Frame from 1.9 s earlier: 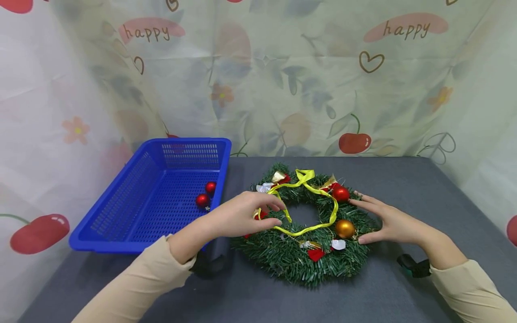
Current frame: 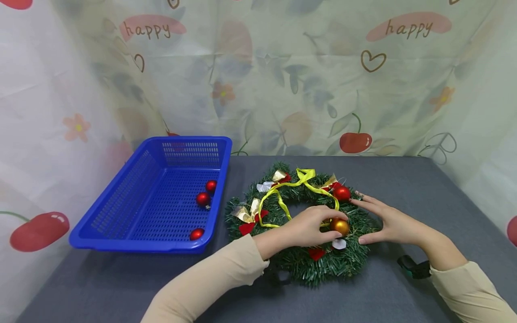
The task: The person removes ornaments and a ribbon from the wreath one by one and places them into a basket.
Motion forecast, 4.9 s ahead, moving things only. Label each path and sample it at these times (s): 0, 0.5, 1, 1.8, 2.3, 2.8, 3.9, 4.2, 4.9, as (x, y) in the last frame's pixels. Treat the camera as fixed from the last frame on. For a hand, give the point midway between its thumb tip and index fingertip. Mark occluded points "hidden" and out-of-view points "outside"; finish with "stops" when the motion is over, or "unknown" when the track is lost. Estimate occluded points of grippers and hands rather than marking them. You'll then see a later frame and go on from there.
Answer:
gold ball ornament: (340, 227) (334, 225) (328, 224) (317, 222) (306, 219) (300, 217) (273, 197) (260, 188) (227, 170)
left hand: (341, 225) (334, 224) (330, 222) (318, 221) (309, 217) (303, 216) (276, 198) (263, 187) (230, 170)

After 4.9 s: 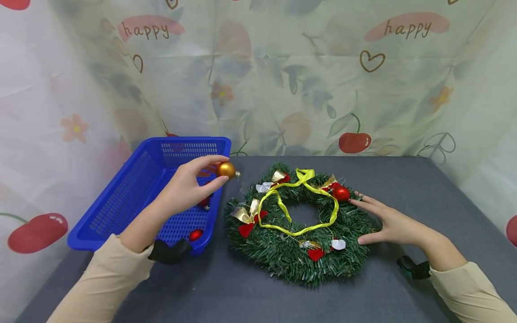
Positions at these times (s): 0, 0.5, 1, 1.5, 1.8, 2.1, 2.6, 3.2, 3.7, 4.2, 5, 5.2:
gold ball ornament: (226, 170) (212, 166) (203, 163) (198, 160) (196, 162) (198, 167) (200, 172) (206, 197) stops
left hand: (229, 170) (216, 165) (207, 162) (201, 159) (200, 161) (202, 167) (203, 172) (205, 171) (227, 167) (284, 195) (332, 193) (338, 189)

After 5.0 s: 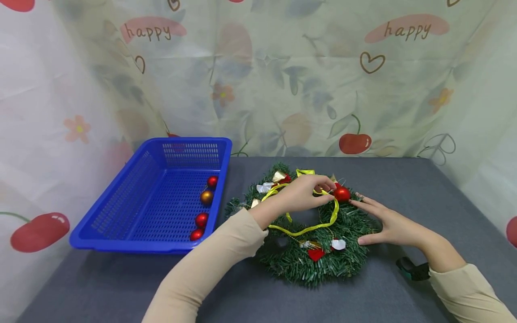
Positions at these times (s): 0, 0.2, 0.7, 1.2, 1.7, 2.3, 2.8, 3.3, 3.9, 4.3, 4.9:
red ball ornament: (342, 195) (342, 195) (343, 194) (342, 195) (344, 198) (344, 198) (343, 198) (332, 194) (314, 198) (299, 195) (271, 182)
left hand: (332, 193) (338, 190) (341, 192) (341, 193) (344, 196) (343, 196) (342, 197) (331, 194) (314, 197) (298, 194) (272, 181)

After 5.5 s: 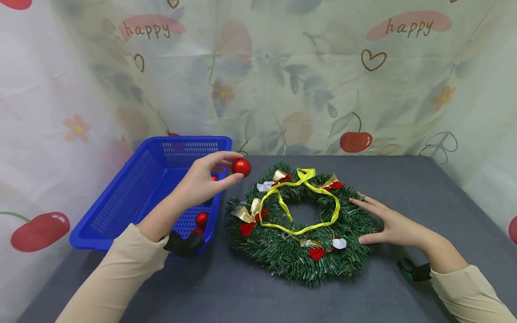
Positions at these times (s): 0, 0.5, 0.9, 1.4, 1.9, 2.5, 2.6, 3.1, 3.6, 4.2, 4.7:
red ball ornament: (242, 168) (218, 159) (204, 155) (201, 159) (204, 163) (205, 169) (206, 170) (213, 178) stops
left hand: (243, 168) (221, 159) (207, 155) (205, 158) (206, 163) (207, 169) (208, 170) (208, 171) (218, 164) (264, 183) (278, 184)

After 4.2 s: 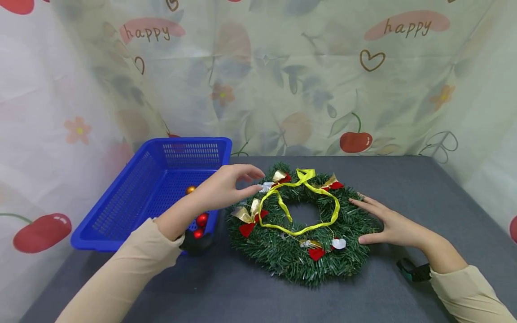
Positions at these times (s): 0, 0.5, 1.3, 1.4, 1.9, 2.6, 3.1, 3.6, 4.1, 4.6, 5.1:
left hand: (263, 183) (277, 185) (280, 187) (280, 185) (280, 182) (277, 189) (283, 185) (290, 180) (292, 173) (291, 169) (291, 162)

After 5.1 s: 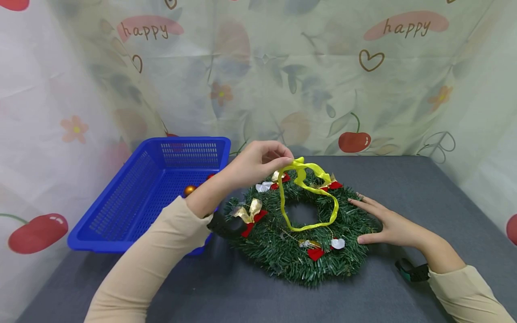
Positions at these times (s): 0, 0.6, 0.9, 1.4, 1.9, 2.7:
yellow ribbon: (301, 177) (303, 178) (296, 174) (288, 161) (272, 146) hidden
left hand: (291, 162) (289, 153) (280, 145) (256, 129) (236, 114) unknown

